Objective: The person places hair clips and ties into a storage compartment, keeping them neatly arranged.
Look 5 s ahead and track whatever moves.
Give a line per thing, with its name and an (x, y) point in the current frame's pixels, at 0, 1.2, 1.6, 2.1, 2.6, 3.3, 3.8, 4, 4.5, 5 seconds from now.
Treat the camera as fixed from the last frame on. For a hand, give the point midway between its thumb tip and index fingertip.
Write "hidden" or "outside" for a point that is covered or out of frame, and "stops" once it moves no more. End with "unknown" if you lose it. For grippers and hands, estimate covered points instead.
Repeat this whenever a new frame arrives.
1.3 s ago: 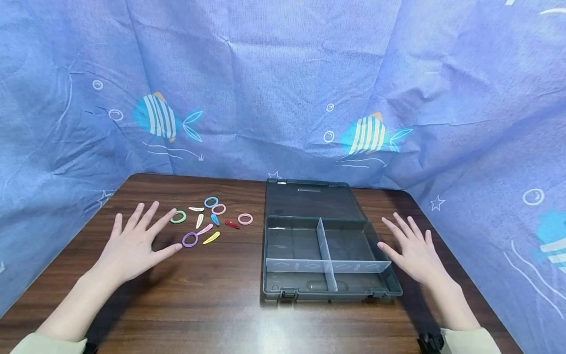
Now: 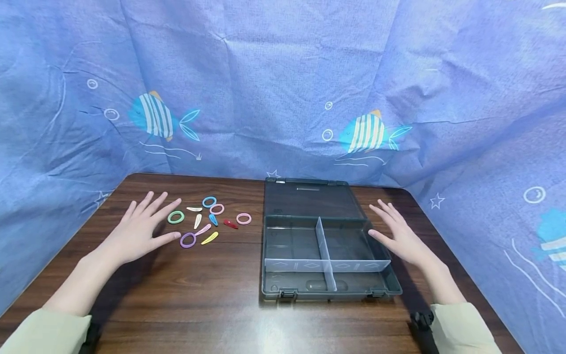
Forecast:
purple hair tie: (188, 240) (188, 240) (189, 241) (191, 240) (199, 231) (234, 211) (266, 204) (281, 204) (311, 209) (336, 225)
left hand: (177, 218) (189, 233) (189, 238) (188, 237) (199, 227) (234, 208) (268, 199) (283, 198) (316, 204) (341, 222)

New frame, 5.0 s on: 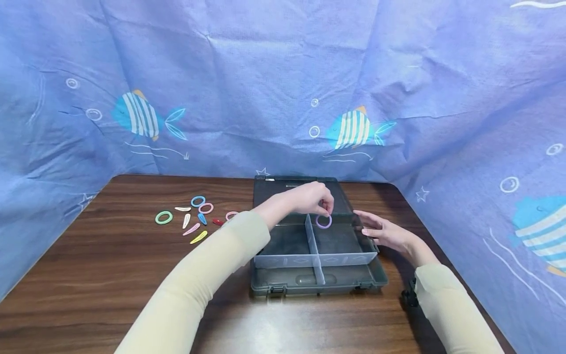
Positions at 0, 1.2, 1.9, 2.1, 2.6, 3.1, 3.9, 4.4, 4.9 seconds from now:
purple hair tie: (324, 220) (324, 257) stops
left hand: (329, 217) (332, 253) (331, 244) (327, 243) (311, 237) (289, 237) (244, 231) (232, 221) (232, 215)

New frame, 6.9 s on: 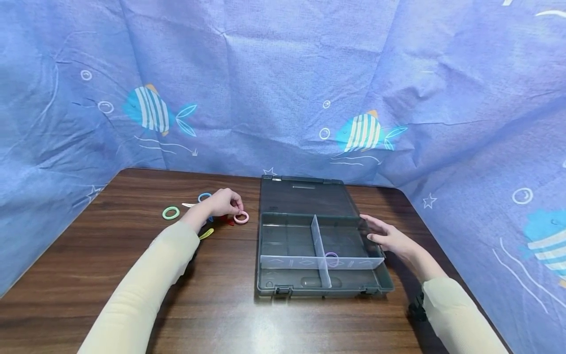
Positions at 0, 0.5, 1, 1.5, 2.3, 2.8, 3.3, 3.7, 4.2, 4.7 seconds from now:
pink hair tie: (241, 217) (243, 214) (246, 201) (256, 195) (289, 192) (313, 197) (330, 211) (342, 221) (351, 237) (350, 253)
left hand: (239, 214) (242, 210) (242, 197) (253, 189) (288, 187) (312, 190) (330, 206) (342, 215) (354, 232) (355, 249)

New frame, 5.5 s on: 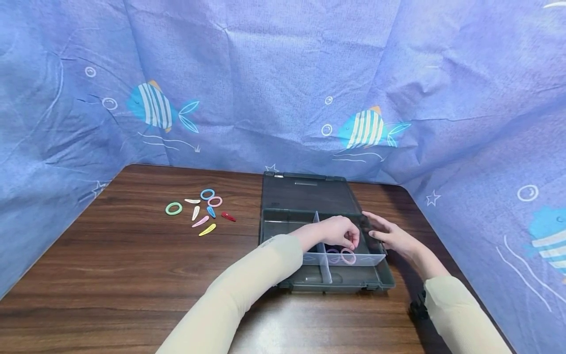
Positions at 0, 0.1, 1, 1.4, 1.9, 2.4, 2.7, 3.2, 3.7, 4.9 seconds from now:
left hand: (355, 251) (355, 251) (346, 233) (332, 223) (315, 219) (290, 210) (268, 201) (223, 188) (185, 189) (169, 202)

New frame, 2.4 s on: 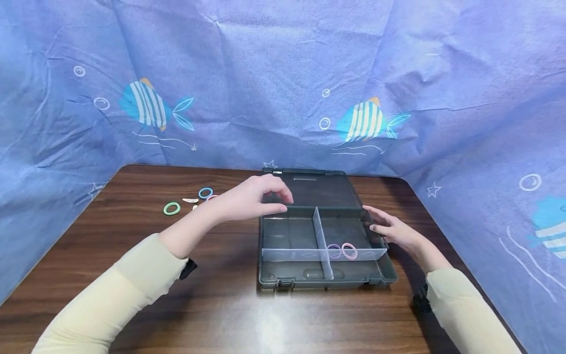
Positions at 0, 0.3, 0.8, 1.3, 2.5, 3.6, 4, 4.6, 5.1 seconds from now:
green hair tie: (172, 208) (172, 208) (172, 208) (172, 208) (172, 208) (165, 212) (167, 211) (177, 203) (189, 198)
left hand: (288, 208) (265, 199) (218, 188) (180, 189) (166, 202) (164, 209) (166, 208) (176, 199) (189, 194)

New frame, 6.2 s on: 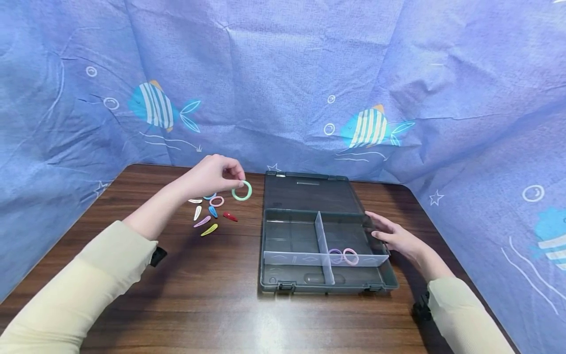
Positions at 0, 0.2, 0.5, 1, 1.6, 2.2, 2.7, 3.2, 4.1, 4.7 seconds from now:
green hair tie: (241, 191) (252, 190) (267, 191) (295, 198) (330, 207) (359, 226) (368, 238) (368, 245) (368, 256) (367, 256)
left hand: (241, 184) (253, 183) (269, 185) (298, 191) (335, 201) (365, 220) (374, 233) (374, 242) (374, 251) (376, 246)

